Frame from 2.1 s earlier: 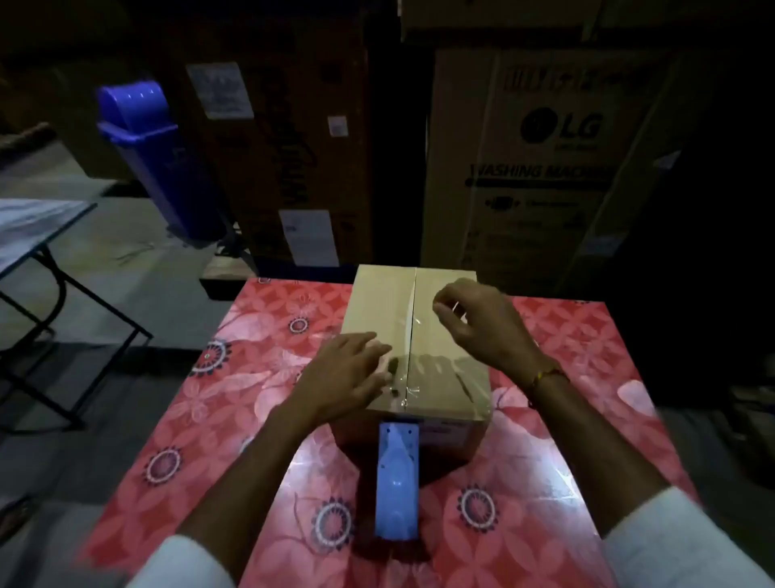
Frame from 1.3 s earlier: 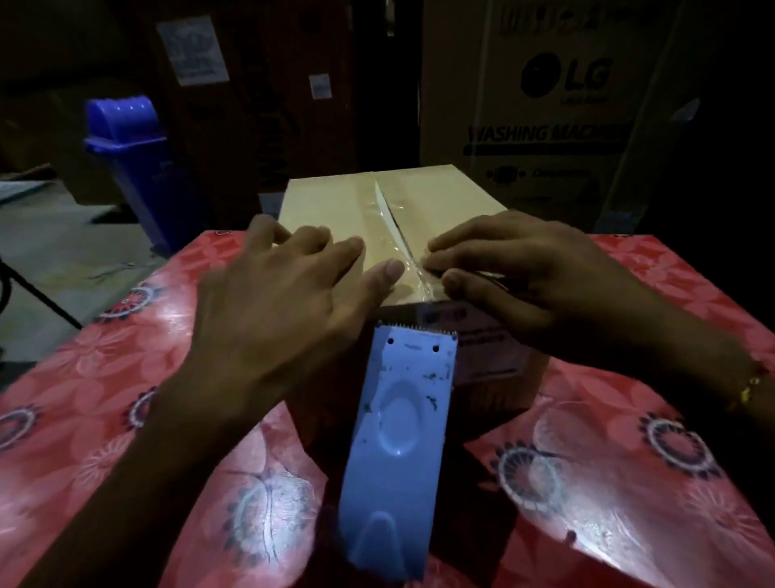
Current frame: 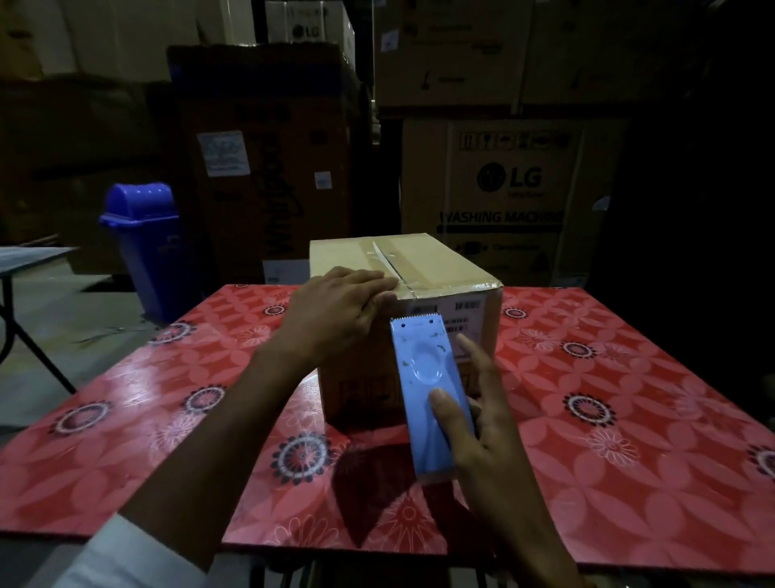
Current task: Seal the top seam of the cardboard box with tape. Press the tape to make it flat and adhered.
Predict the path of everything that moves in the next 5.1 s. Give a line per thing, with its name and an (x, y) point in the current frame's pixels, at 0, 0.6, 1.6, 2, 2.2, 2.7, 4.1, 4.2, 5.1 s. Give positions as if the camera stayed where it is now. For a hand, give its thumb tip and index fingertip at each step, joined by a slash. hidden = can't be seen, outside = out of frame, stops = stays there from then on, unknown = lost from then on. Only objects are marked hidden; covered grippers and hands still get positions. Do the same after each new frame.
blue tape dispenser with clear tape roll: (432, 398) (431, 404) (440, 401) (444, 401) (444, 400) (459, 402) (589, 431) (585, 428) (546, 426)
left hand: (389, 292)/(396, 274) (416, 311)/(394, 279) (414, 323)/(403, 266) (415, 324)/(403, 268) (415, 324)/(403, 268) (415, 343)/(401, 268) (413, 317)/(383, 275) (413, 319)/(383, 276) (375, 299)/(360, 274)
right hand: (435, 391)/(458, 331) (390, 440)/(433, 346) (404, 364)/(417, 339) (408, 355)/(419, 322) (409, 353)/(415, 327) (410, 340)/(426, 368) (595, 364)/(573, 395) (590, 360)/(570, 393) (477, 309)/(482, 292)

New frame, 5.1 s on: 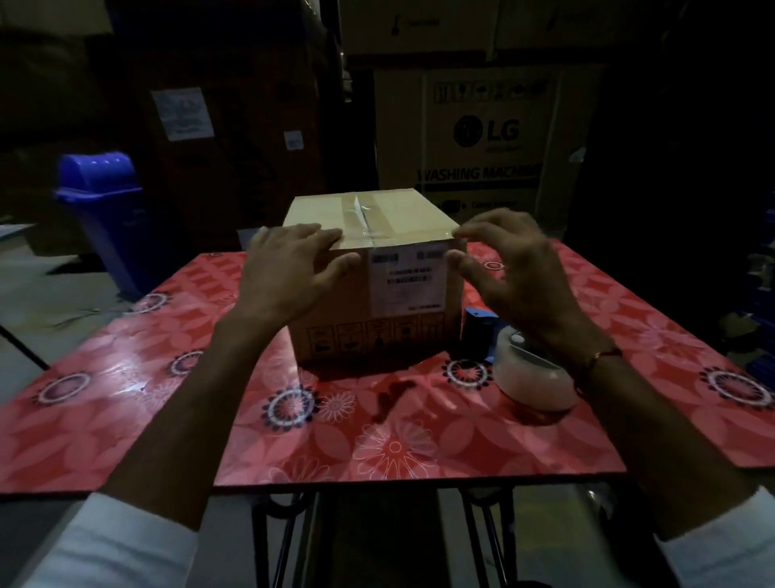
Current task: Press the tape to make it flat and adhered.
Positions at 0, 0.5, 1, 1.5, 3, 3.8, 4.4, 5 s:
left hand: (353, 250)/(336, 228) (355, 250)/(337, 234) (363, 256)/(339, 232) (360, 283)/(329, 225) (361, 259)/(341, 228) (371, 271)/(335, 213) (364, 251)/(330, 230) (312, 261)/(285, 237)
right hand: (453, 253)/(459, 237) (381, 243)/(387, 236) (383, 249)/(386, 232) (374, 253)/(383, 233) (395, 249)/(373, 230) (387, 256)/(378, 230) (377, 254)/(378, 235) (409, 257)/(426, 228)

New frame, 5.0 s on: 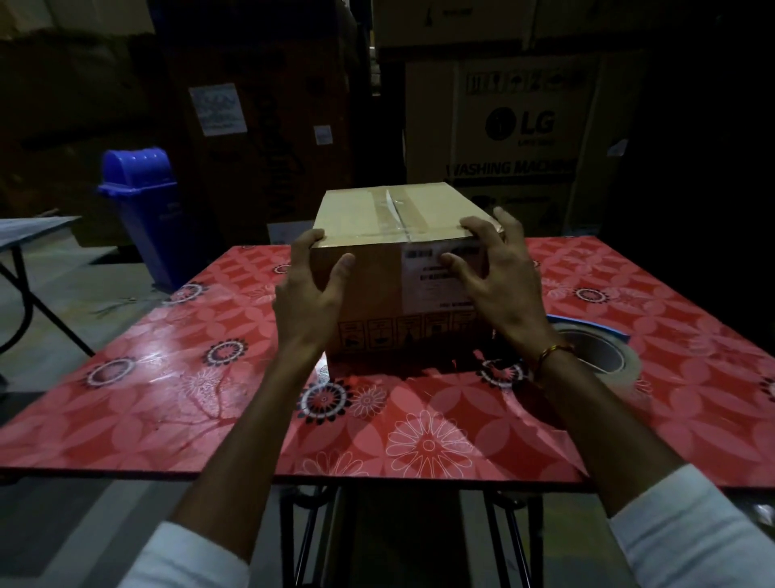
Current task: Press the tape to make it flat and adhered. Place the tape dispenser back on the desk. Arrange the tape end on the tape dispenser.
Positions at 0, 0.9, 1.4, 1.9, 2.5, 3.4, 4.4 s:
small brown cardboard box: (403, 267) (282, 269) (279, 275) stops
blue tape dispenser with clear tape roll: (581, 359) (581, 359) (574, 361) (534, 369) (455, 384) (499, 403) (494, 408)
left hand: (348, 255)/(321, 231) (251, 279)/(191, 240) (481, 358)/(474, 339) (455, 330)/(443, 308) (408, 326)/(403, 330) (458, 336)/(463, 339) (479, 359)/(480, 346)
right hand: (445, 253)/(463, 223) (356, 275)/(354, 231) (569, 343)/(560, 310) (520, 348)/(510, 334) (458, 370)/(450, 355) (461, 332)/(467, 338) (445, 321)/(459, 329)

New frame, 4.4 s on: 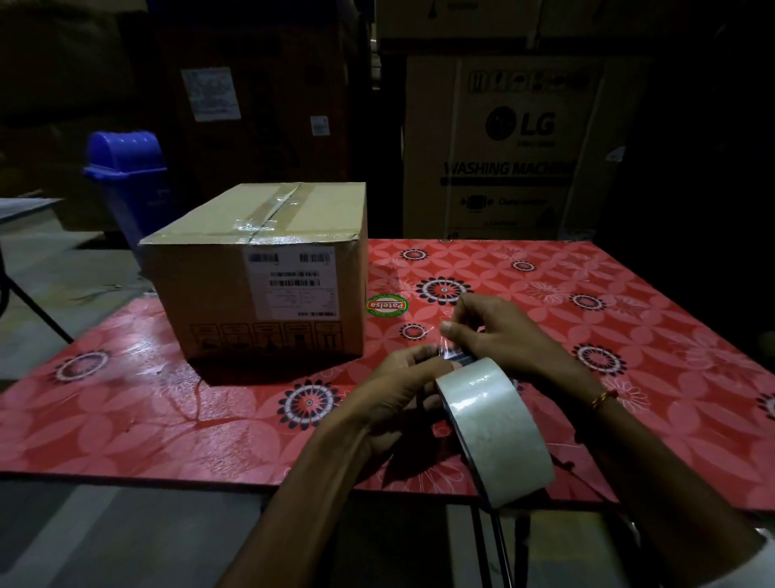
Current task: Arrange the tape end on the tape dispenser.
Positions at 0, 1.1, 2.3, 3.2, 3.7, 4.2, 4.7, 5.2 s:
blue tape dispenser with clear tape roll: (490, 424) (475, 436) (474, 416) (477, 417) (496, 422) (496, 420) (498, 423) (504, 422)
left hand: (474, 367)/(475, 353) (475, 373)/(477, 369) (442, 330)/(441, 338) (436, 317)/(438, 323) (434, 320)/(442, 323) (443, 334)/(442, 331) (443, 332)/(442, 330) (441, 306)/(440, 322)
right hand: (439, 324)/(454, 333) (448, 319)/(463, 333) (483, 314)/(472, 322) (471, 330)/(467, 327) (482, 331)/(481, 334) (474, 330)/(474, 322) (485, 333)/(479, 333) (487, 334)/(475, 336)

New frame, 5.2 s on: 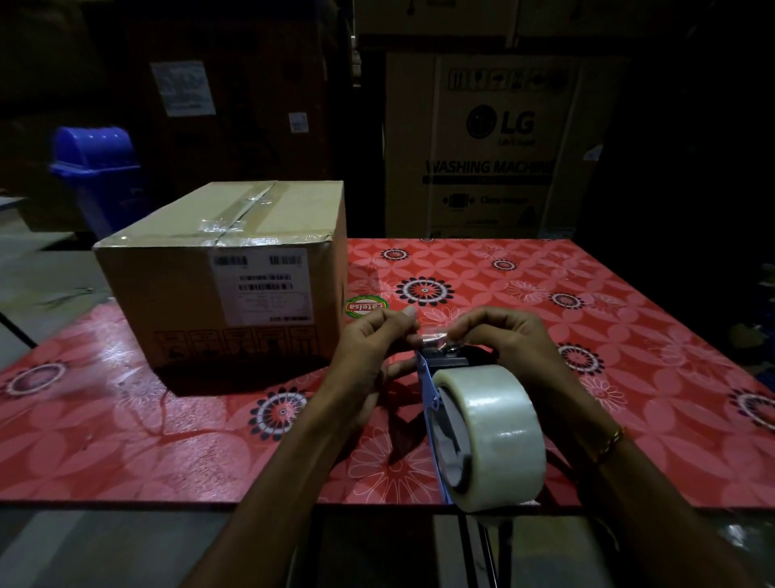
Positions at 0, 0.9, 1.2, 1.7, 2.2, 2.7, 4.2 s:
blue tape dispenser with clear tape roll: (481, 429) (478, 432) (477, 430) (473, 430) (473, 427) (472, 421) (434, 381)
left hand: (418, 310)/(417, 326) (430, 328)/(429, 345) (424, 330)/(421, 343) (425, 326)/(421, 344) (423, 321)/(424, 339) (432, 334)/(424, 342) (407, 298)/(408, 303)
right hand: (464, 337)/(453, 339) (463, 335)/(450, 339) (459, 333)/(453, 337) (460, 303)/(444, 330) (448, 319)/(434, 337) (438, 324)/(432, 344) (435, 355)/(423, 296)

